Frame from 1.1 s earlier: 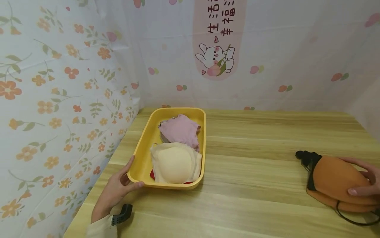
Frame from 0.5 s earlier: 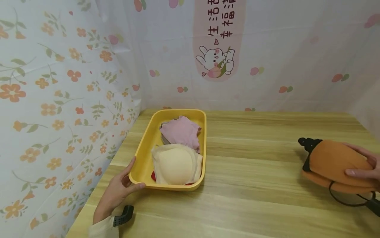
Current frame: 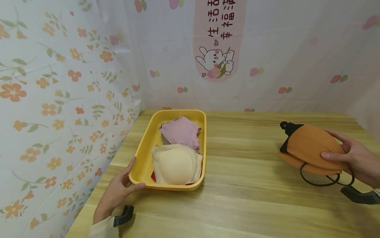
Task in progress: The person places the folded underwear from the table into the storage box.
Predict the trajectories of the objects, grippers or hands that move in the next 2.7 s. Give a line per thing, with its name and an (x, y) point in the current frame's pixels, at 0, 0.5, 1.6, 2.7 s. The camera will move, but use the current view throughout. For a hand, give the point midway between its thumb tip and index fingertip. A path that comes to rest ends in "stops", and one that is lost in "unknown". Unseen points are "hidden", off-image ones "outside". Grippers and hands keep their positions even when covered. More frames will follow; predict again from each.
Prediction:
folded orange bra with black straps: (313, 148) (293, 135) (249, 121) (202, 117)
right hand: (324, 140) (302, 129) (254, 113) (209, 109)

